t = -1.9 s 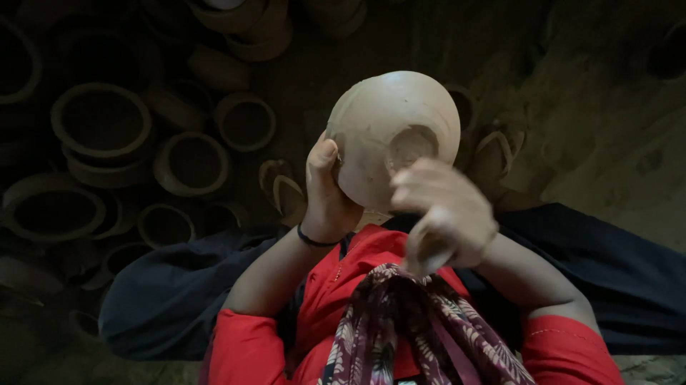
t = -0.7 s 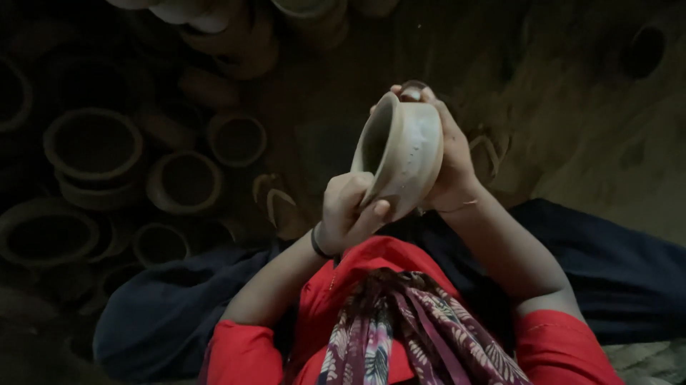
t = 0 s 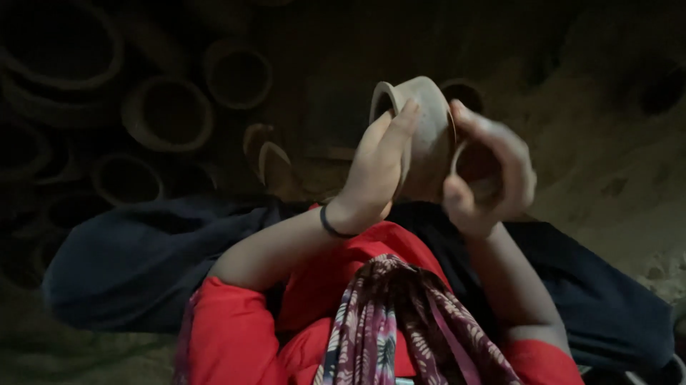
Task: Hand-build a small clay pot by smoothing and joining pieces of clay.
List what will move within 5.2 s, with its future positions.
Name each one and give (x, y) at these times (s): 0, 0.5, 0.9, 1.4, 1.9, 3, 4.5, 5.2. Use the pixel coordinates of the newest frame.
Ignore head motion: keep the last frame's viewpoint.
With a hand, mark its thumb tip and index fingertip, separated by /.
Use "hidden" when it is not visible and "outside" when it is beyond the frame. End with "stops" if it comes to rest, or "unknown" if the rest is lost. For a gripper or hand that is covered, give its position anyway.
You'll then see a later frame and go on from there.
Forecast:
small rimmed clay pot: (416, 134) (419, 138) (430, 148) (433, 146) (454, 159) (449, 158) (437, 166) (429, 158)
ring-shaped scraping tool: (478, 169) (471, 163) (474, 168) (456, 184) (458, 215) (471, 201) (460, 191) (450, 179)
left hand: (407, 106)/(439, 109) (424, 154)/(442, 169) (428, 172)/(446, 167) (404, 138)/(451, 155) (430, 149)/(464, 168) (448, 227)/(452, 200) (419, 172)/(445, 186) (420, 159)/(430, 179)
right hand: (450, 179)/(476, 116) (440, 157)/(477, 123) (449, 162)/(484, 132) (418, 180)/(473, 144) (448, 213)/(452, 173) (450, 185)/(475, 152) (430, 188)/(478, 151) (434, 178)/(470, 144)

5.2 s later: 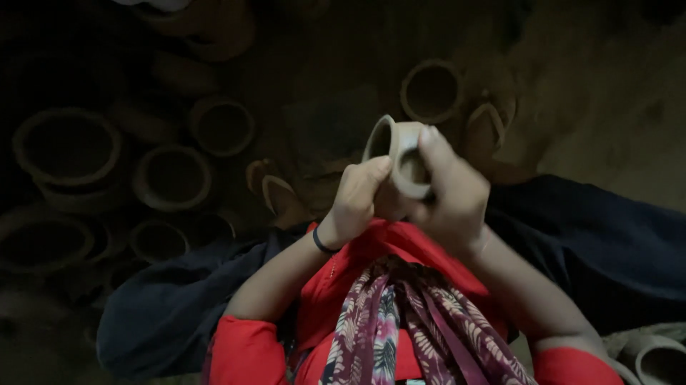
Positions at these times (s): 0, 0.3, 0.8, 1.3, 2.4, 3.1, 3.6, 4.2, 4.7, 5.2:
small rimmed clay pot: (394, 155) (390, 152) (397, 159) (420, 173) (398, 171) (411, 186) (420, 199) (426, 181) (419, 186) (420, 187)
ring-shaped scraping tool: (415, 172) (410, 184) (422, 172) (450, 135) (410, 177) (443, 154) (422, 148) (410, 212) (431, 211) (430, 219)
left hand: (382, 159)/(404, 174) (379, 146)/(409, 159) (390, 171)/(416, 180) (411, 181)/(413, 195) (358, 136)/(427, 152) (396, 170)/(423, 185) (414, 226)/(411, 221) (375, 178)/(429, 194) (386, 192)/(427, 209) (398, 198)/(407, 234)
right hand: (401, 175)/(424, 133) (396, 170)/(417, 136) (407, 166)/(418, 135) (433, 131)/(431, 116) (398, 182)/(413, 144) (423, 150)/(425, 128) (435, 147)/(414, 149) (384, 211)/(412, 176) (393, 218)/(422, 174) (393, 232)/(419, 180)

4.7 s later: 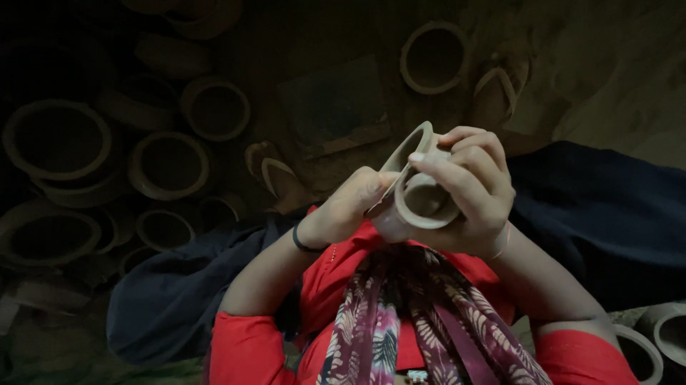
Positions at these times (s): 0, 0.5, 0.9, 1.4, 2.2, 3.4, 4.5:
small rimmed clay pot: (414, 171) (415, 171) (415, 173) (415, 172) (416, 172) (391, 155) (399, 156)
ring-shaped scraping tool: (427, 199) (425, 208) (420, 205) (418, 201) (416, 201) (397, 201) (377, 216)
left hand: (378, 180)/(426, 192) (393, 182)/(406, 218) (391, 177)/(413, 218) (389, 170)/(412, 213) (390, 170)/(418, 201) (348, 142)/(414, 135) (346, 113)/(413, 143)
right hand: (386, 207)/(414, 159) (388, 223)/(412, 167) (382, 216)/(403, 165) (382, 218)/(400, 161) (385, 213)/(403, 162) (379, 193)/(405, 148) (370, 207)/(377, 173)

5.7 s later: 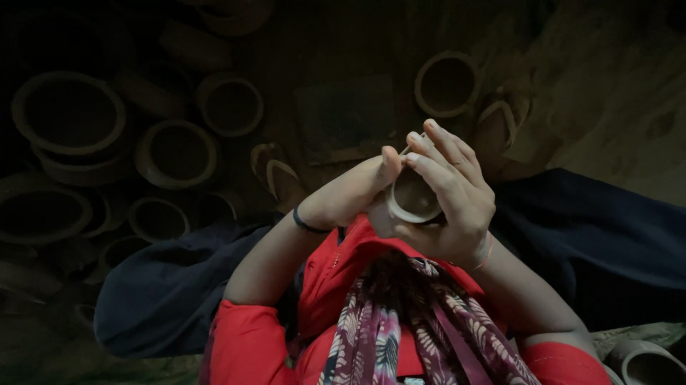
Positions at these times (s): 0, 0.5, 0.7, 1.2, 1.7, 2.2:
small rimmed clay pot: (403, 192) (406, 194) (414, 163) (410, 156) (415, 147) (388, 144)
ring-shaped scraping tool: (415, 197) (419, 195) (385, 232) (431, 101) (441, 107) (394, 115)
left hand: (385, 151)/(438, 168) (399, 173)/(438, 175) (375, 131)/(437, 159) (411, 158)/(425, 161) (418, 165)/(425, 165) (370, 115)/(412, 126)
right hand: (381, 209)/(412, 152) (394, 200)/(412, 152) (391, 197)/(396, 182) (428, 101)/(416, 94) (420, 116)/(417, 102) (391, 124)/(392, 97)

